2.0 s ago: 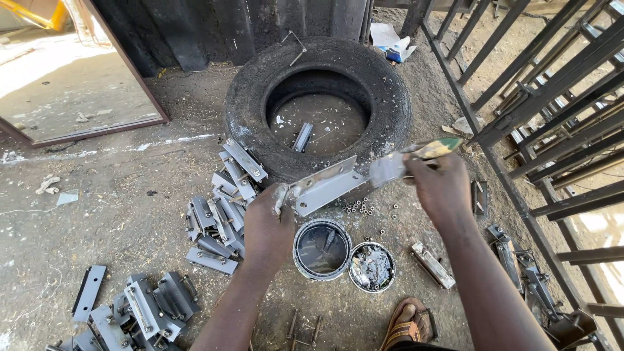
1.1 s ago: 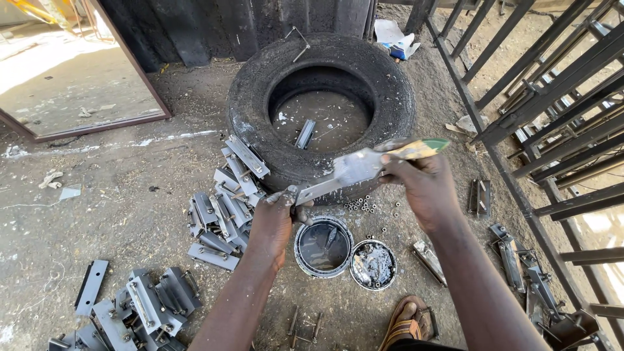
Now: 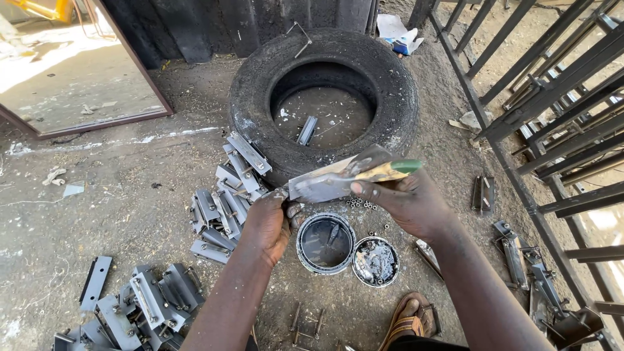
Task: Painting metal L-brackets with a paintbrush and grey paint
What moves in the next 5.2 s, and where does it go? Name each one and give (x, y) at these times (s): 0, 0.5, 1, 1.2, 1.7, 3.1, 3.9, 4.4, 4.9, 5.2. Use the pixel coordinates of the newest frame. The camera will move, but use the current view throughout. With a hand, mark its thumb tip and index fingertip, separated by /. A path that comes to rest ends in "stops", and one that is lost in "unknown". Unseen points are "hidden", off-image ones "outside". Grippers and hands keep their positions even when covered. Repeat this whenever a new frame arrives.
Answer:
paintbrush with green-tipped wooden handle: (355, 178) (393, 155) (387, 157) (447, 144) (443, 146) (359, 208) (407, 159) (382, 183) (416, 168) (411, 172)
metal L-bracket with two holes: (320, 181) (322, 178) (325, 179) (332, 182) (336, 197) (358, 235) (337, 207) (342, 204) stops
left hand: (289, 190)/(294, 194) (291, 192)/(301, 188) (295, 187)/(309, 187) (291, 195)/(300, 189) (300, 197)/(307, 189) (319, 220)/(323, 217) (297, 208)/(309, 207) (295, 205)/(307, 207) (304, 200)/(305, 212) (308, 200)/(311, 209)
right hand: (356, 182)/(355, 175) (386, 164)/(389, 153) (387, 161)/(388, 145) (438, 149)/(438, 147) (423, 150)/(426, 163) (350, 219)/(350, 218) (405, 147)/(398, 161) (380, 186)/(379, 172) (407, 180)/(406, 170) (408, 183)/(398, 178)

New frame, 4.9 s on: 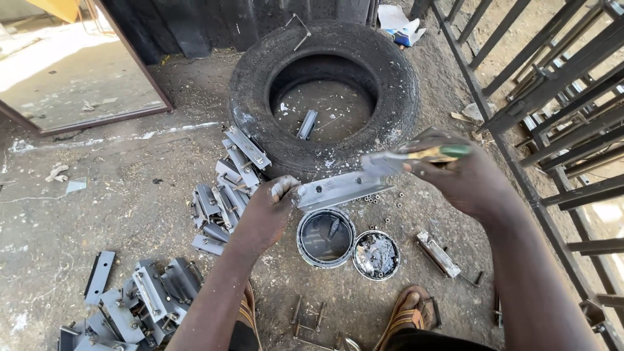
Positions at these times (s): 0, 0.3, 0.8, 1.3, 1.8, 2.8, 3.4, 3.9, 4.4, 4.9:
paintbrush with green-tipped wooden handle: (413, 157) (408, 161) (425, 157) (422, 160) (412, 159) (405, 169) (321, 226) (350, 217) (391, 161) (367, 164)
metal L-bracket with two holes: (339, 191) (339, 190) (337, 185) (334, 186) (336, 185) (313, 185) (283, 180) (294, 177) (325, 178) (332, 182)
left hand: (300, 190)/(302, 203) (305, 191)/(308, 200) (300, 186)/(303, 198) (297, 185)/(299, 197) (292, 184)/(302, 189) (280, 191)/(287, 193) (263, 182)/(268, 183) (270, 183)/(277, 183) (277, 179)/(291, 180) (289, 173)/(298, 174)
right hand: (404, 169)/(404, 159) (405, 172)/(395, 167) (416, 166)/(415, 168) (420, 167)/(418, 166) (411, 166)/(410, 154) (395, 184)/(397, 169) (313, 231)/(328, 229) (350, 214)/(354, 215) (388, 172)/(389, 154) (362, 172)/(362, 158)

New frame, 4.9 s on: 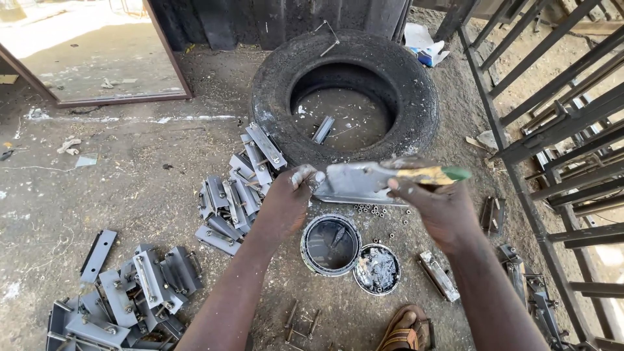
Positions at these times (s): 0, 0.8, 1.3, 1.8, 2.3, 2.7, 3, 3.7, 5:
paintbrush with green-tipped wooden handle: (396, 177) (408, 177) (462, 172) (478, 168) (451, 189) (460, 187) (437, 191) (398, 188) (300, 315)
metal L-bracket with two holes: (354, 190) (351, 185) (354, 180) (351, 187) (350, 189) (354, 196) (364, 205) (359, 201) (317, 167)
left hand: (314, 177)/(320, 178) (309, 176)/(312, 166) (301, 177)/(311, 178) (304, 179)/(314, 179) (302, 185)/(313, 175) (311, 186)/(321, 188) (322, 192)/(326, 180) (323, 187)/(319, 175) (275, 170)/(278, 172)
right hand: (390, 185)/(391, 171) (406, 185)/(410, 176) (449, 178)/(456, 165) (463, 183)/(460, 174) (450, 201)/(444, 190) (451, 202)/(446, 194) (426, 202)/(427, 184) (409, 202)/(408, 184) (310, 324)/(310, 319)

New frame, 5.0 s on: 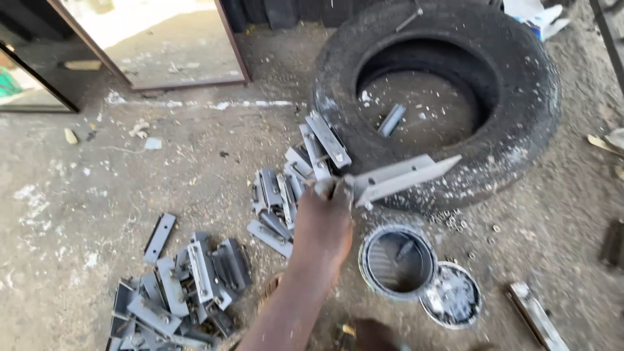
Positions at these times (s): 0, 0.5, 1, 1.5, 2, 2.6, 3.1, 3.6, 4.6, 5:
paintbrush with green-tipped wooden handle: (349, 331) (354, 326) (360, 318) (367, 309) outside (623, 232) (593, 220) (608, 223) (570, 227) (584, 233)
metal L-bracket with two holes: (400, 179) (401, 194) (386, 199) (405, 205) (442, 264) (487, 295) (487, 299) (491, 301) (495, 303) (497, 305)
rusty U-shaped clamp with two bolts: hidden hidden hidden hidden outside (596, 251) (559, 239) (574, 243) (548, 253) (561, 263)
left hand: (343, 182)/(345, 180) (363, 209)/(367, 224) (359, 212)/(365, 212) (359, 213)/(366, 201) (387, 247)/(414, 238) (422, 278)/(442, 253) (416, 278)/(430, 272) (422, 283)/(443, 262) (427, 274)/(443, 265) (431, 271)/(444, 266)

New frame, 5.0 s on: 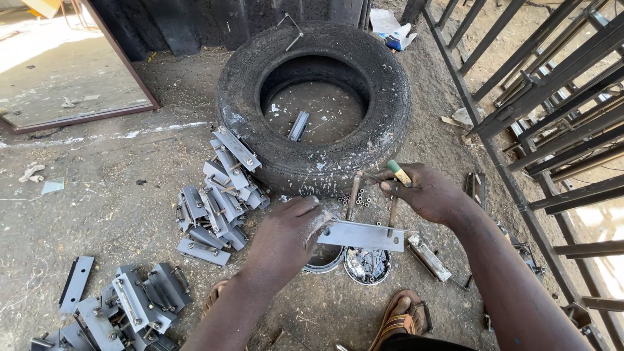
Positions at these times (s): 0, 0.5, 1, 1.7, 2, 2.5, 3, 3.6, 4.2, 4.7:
paintbrush with green-tipped wooden handle: (403, 176) (394, 185) (381, 201) (344, 196) (352, 188) (358, 197) (345, 223) (387, 194) (329, 225) (317, 232)
metal L-bracket with two holes: (361, 236) (356, 234) (343, 227) (312, 190) (315, 194) (334, 215) (328, 248) (290, 191) (253, 173) (244, 173)
rusty U-shaped clamp with two bolts: (375, 193) (367, 210) (350, 226) (320, 181) (322, 187) (330, 210) (324, 229) (279, 193) (247, 186) (238, 188)
left hand: (317, 225)/(325, 220) (314, 227)/(323, 217) (307, 218)/(316, 213) (289, 205)/(285, 188) (288, 208)/(284, 190) (315, 237)/(308, 232) (329, 258)/(329, 217) (274, 191)/(264, 210) (238, 172)/(228, 198) (226, 163)/(193, 181)
right hand: (382, 184)/(378, 188) (375, 195)/(368, 199) (362, 206)/(361, 200) (310, 212)/(345, 184) (322, 211)/(349, 189) (336, 215)/(358, 191) (333, 250)/(343, 222) (379, 165)/(378, 190) (326, 229)/(328, 218) (311, 239)/(320, 231)

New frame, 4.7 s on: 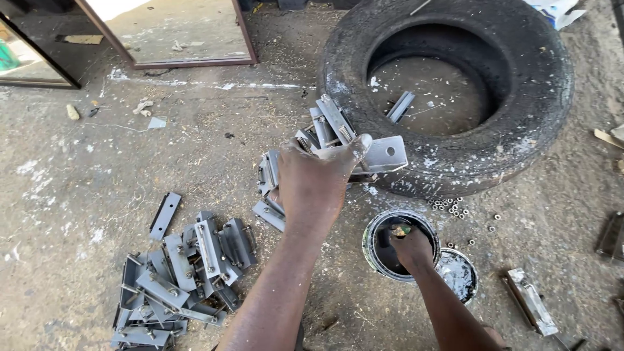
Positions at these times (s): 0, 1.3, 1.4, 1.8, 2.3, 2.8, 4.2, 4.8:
paintbrush with green-tipped wooden handle: (401, 232) (520, 232) (529, 227) (515, 218) (533, 219) (594, 188) (554, 190) (577, 194)
metal L-bracket with two holes: (371, 159) (369, 182) (370, 188) (392, 210) (409, 217) (410, 216) (415, 191) (437, 199)
rusty U-shaped clamp with two bolts: (359, 175) (370, 188) (369, 195) (391, 216) (408, 226) (407, 224) (420, 200) (439, 216)
left hand: (354, 143)/(308, 156) (351, 171)/(352, 197) (351, 181)/(344, 197) (375, 184)/(374, 217) (411, 191)/(399, 213) (396, 189)/(391, 213) (399, 161)/(417, 208) (439, 175)/(430, 194)
right hand: (393, 238)/(403, 232) (507, 252)/(512, 227) (524, 245)/(521, 229) (514, 239)/(511, 223) (536, 234)/(532, 221) (582, 207)/(578, 194) (561, 195)/(557, 179) (581, 193)/(573, 181)

